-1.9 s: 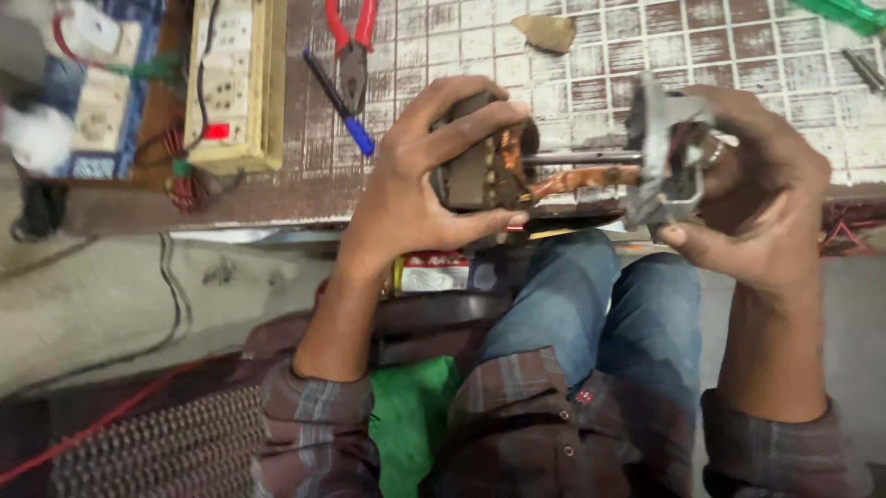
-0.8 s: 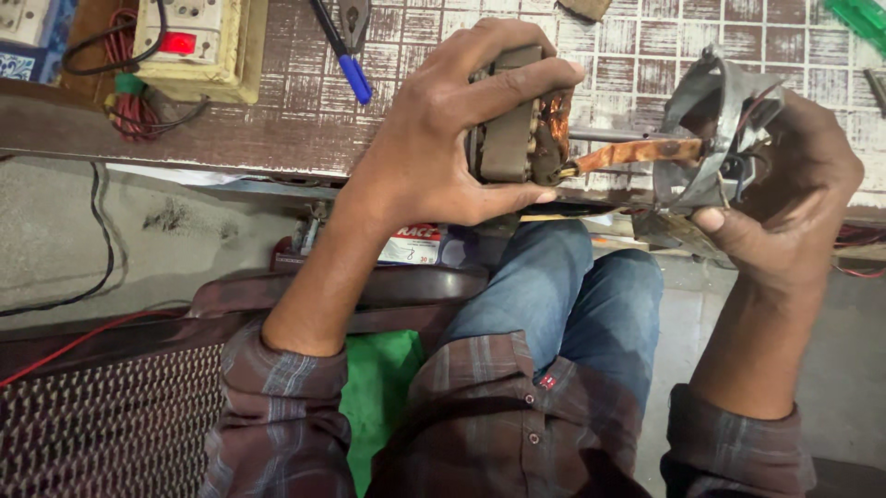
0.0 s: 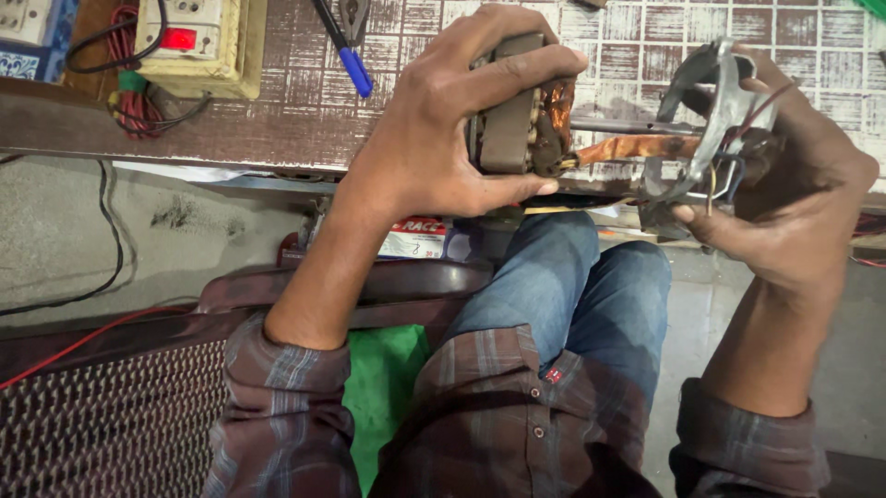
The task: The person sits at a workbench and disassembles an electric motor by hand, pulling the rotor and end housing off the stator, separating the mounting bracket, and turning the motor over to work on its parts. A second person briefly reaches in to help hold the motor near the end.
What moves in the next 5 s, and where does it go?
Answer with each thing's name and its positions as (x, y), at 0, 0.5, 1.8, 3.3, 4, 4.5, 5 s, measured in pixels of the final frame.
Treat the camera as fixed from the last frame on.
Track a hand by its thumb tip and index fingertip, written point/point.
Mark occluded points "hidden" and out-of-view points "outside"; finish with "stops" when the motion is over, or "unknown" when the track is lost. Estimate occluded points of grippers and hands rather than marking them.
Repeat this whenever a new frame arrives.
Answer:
stator with copper windings and lead wires: (519, 111) (521, 132) (515, 153) (491, 163) (505, 151) (505, 172) (508, 171)
rotor with steel shaft: (576, 125) (579, 142) hidden hidden hidden hidden hidden
grey metal motor end housing: (713, 131) (677, 145) (605, 146) (553, 166) (558, 154) (556, 171) (562, 170)
left hand: (532, 189)/(572, 65) (532, 200)/(577, 87) (542, 264)/(562, 51) (529, 255)/(521, 75) (547, 255)/(564, 84) (559, 233)/(553, 122) (490, 268)/(496, 91)
right hand: (673, 202)/(740, 65) (653, 218)/(697, 115) (600, 222)/(660, 73) (571, 237)/(591, 107) (576, 228)/(598, 86) (575, 230)/(620, 121) (549, 265)/(562, 86)

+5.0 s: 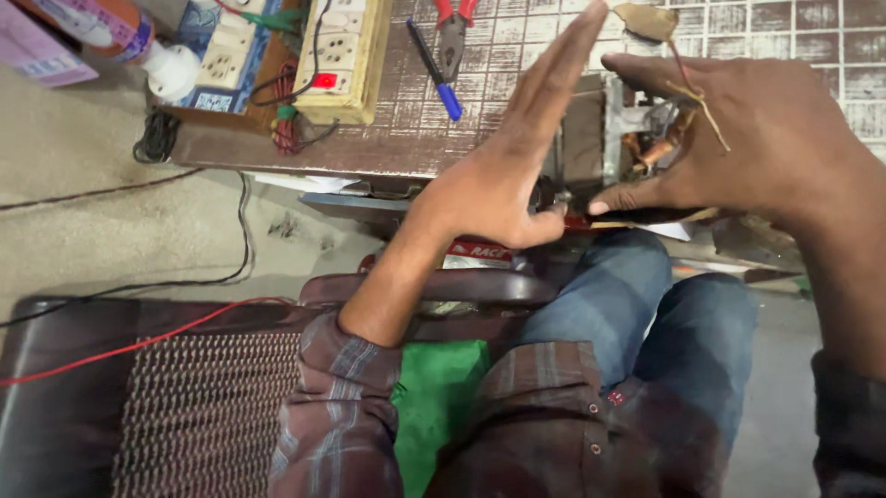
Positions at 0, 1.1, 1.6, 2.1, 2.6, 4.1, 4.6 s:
stator with copper windings and lead wires: (584, 136) (592, 128) (599, 128) (595, 115) (599, 103) (563, 91) (633, 92)
grey metal motor end housing: (634, 131) (636, 127) (642, 127) (632, 112) (638, 99) (604, 58) (649, 47)
grey metal motor end housing: (551, 173) (545, 135) (551, 130) (545, 119) (553, 110) (527, 124) (622, 136)
left hand: (566, 211)/(580, 31) (559, 197)/(565, 76) (562, 200)/(560, 75) (559, 189)/(546, 67) (568, 185)/(554, 45) (571, 132)/(544, 46) (578, 131)/(586, 48)
right hand: (621, 219)/(635, 61) (599, 203)/(597, 57) (599, 193)/(609, 80) (604, 182)/(607, 62) (604, 176)/(614, 46) (590, 194)/(695, 48) (649, 148)/(695, 21)

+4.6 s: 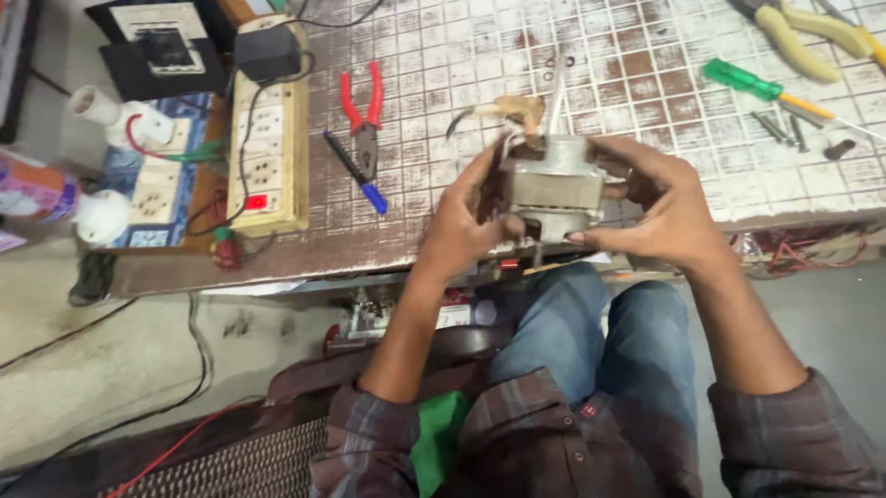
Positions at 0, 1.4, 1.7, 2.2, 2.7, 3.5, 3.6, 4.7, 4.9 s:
stator with copper windings and lead wires: (554, 190) (537, 206) (549, 218) (593, 173) (581, 182) (599, 191) (592, 188) (584, 204) (583, 210)
rotor with steel shaft: (554, 127) (536, 140) (540, 146) (592, 255) (567, 270) (593, 117) (579, 116) (565, 137) (566, 135)
grey metal motor end housing: (556, 156) (539, 171) (546, 183) (595, 137) (590, 148) (600, 157) (592, 155) (580, 170) (578, 175)
grey metal motor end housing: (554, 224) (541, 242) (549, 252) (600, 216) (580, 222) (594, 230) (589, 227) (584, 240) (584, 247)
left hand: (519, 227)/(507, 151) (508, 245)/(491, 158) (516, 253)/(491, 162) (581, 254)/(545, 143) (588, 258)/(533, 143) (610, 261)/(587, 140) (603, 257)/(575, 140) (598, 270)/(552, 152) (592, 270)/(559, 169)
right hand: (578, 234)/(585, 139) (581, 260)/(601, 131) (592, 274)/(597, 165) (618, 236)/(648, 117) (577, 265)/(617, 148) (589, 262)/(625, 139) (585, 258)/(618, 137) (583, 264)/(606, 140) (584, 262)/(606, 137)

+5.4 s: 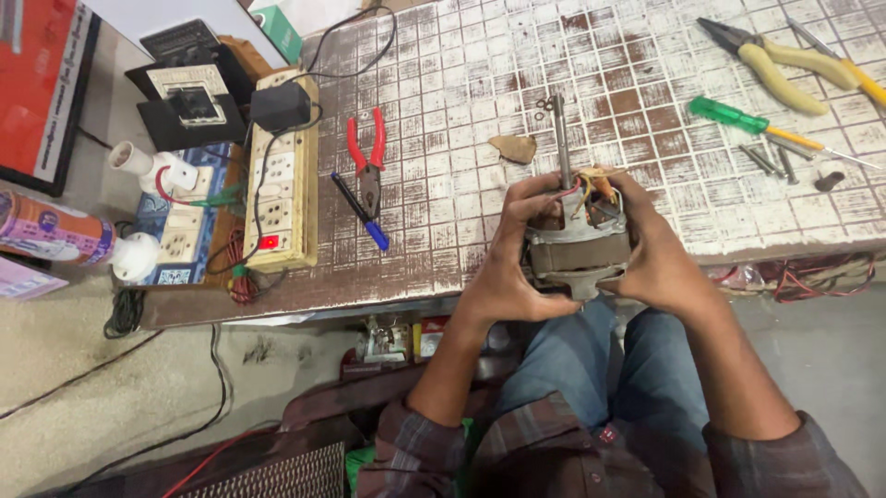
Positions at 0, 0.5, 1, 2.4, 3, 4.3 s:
stator with copper windings and lead wires: (579, 253) (577, 250) (564, 223) (566, 218) (524, 205) (480, 210)
rotor with steel shaft: (565, 163) (559, 161) (568, 302) (490, 192) (572, 221) (765, 308)
grey metal motor end housing: (579, 217) (574, 215) (564, 190) (536, 203) (494, 192) (450, 183)
grey metal motor end housing: (580, 282) (578, 283) (565, 260) (593, 253) (730, 263) (630, 247)
left hand: (582, 297)/(556, 198) (584, 301)/(553, 204) (551, 288)/(539, 197) (561, 243)/(521, 177) (504, 211)/(498, 177) (425, 213)/(458, 179)
right hand: (582, 286)/(606, 169) (586, 289)/(603, 171) (563, 296)/(586, 181) (546, 280)/(603, 190) (685, 312)/(724, 238) (698, 320)/(739, 293)

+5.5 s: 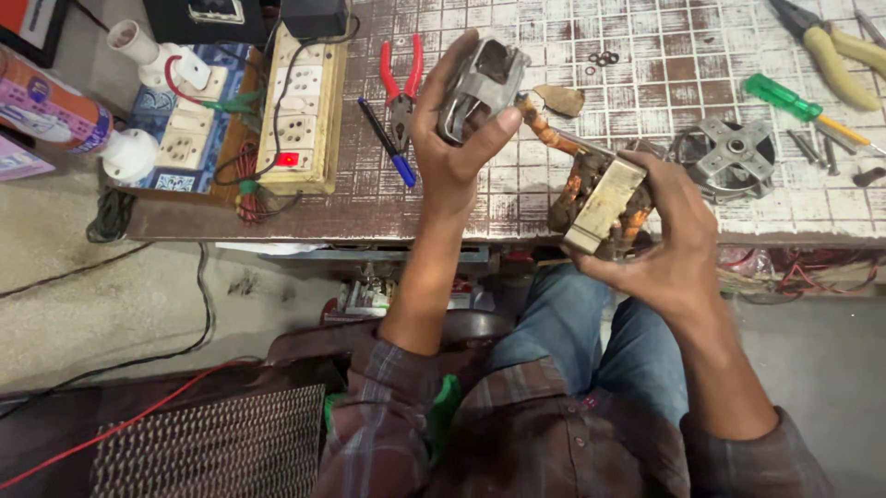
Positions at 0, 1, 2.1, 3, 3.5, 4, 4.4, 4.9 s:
stator with copper windings and lead wires: (605, 205) (629, 191) (543, 158) (561, 156) (554, 148) (557, 149) (561, 154) (554, 160)
rotor with steel shaft: (641, 149) (641, 149) hidden (577, 174) (567, 165) (567, 165) (580, 181) (580, 186)
grey metal motor end housing: (480, 91) (482, 147) stops
left hand: (510, 126)/(477, 40) (588, 242)/(568, 172) (473, 136)/(555, 124) (511, 147)/(554, 121) (499, 132)/(559, 126) (501, 140)/(554, 123) (511, 150)/(555, 121) (503, 159)/(554, 116)
right hand: (576, 244)/(625, 153) (575, 253)/(703, 185) (600, 143)/(620, 129) (578, 180)/(611, 183) (574, 172)/(592, 178) (571, 180)/(593, 177) (566, 170)/(584, 178) (568, 192)/(591, 185)

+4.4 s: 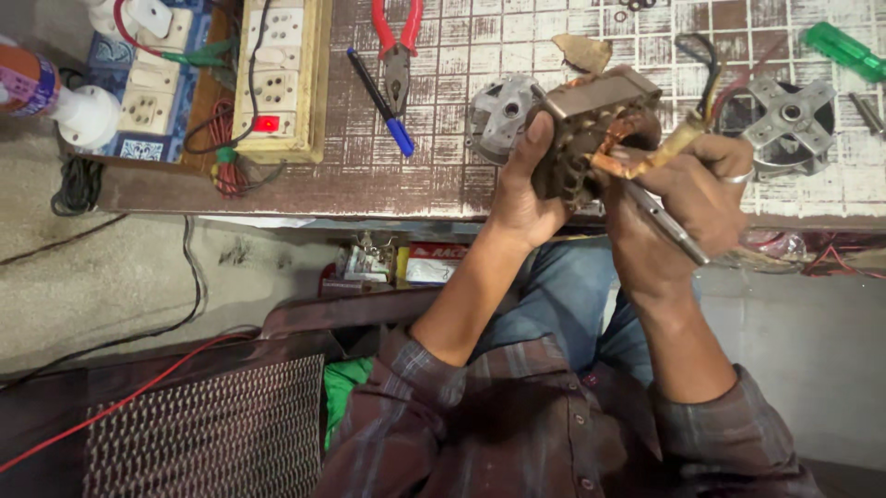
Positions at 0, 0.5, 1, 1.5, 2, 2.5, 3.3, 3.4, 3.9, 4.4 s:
stator with copper windings and lead wires: (595, 131) (587, 140) (571, 130) (573, 131) (592, 143) (608, 152) (594, 165) (590, 164) (575, 149) (565, 141)
rotor with steel shaft: (623, 173) (619, 179) (606, 161) (609, 173) (633, 189) (646, 201) (638, 218) (633, 219) (635, 203) (621, 181)
grey metal motor end housing: (778, 125) (778, 125) (778, 125) (778, 125) outside (880, 146) (780, 158) (771, 164) (750, 199) (751, 221)
left hand: (536, 127)/(589, 89) (528, 140)/(588, 83) (530, 141)/(574, 69) (530, 149)/(567, 70) (564, 163)/(591, 70) (594, 162)/(607, 75) (570, 193)/(591, 87) (564, 191)/(587, 87) (550, 169)/(569, 81) (541, 166)/(550, 79)
right hand: (604, 154)/(626, 166) (602, 181)/(633, 176) (612, 182)/(645, 174) (746, 167)/(837, 106) outside (829, 254)/outside (803, 216)/(812, 110) (807, 214)/(796, 120) (769, 262)/(789, 154) (728, 296)/(790, 200)

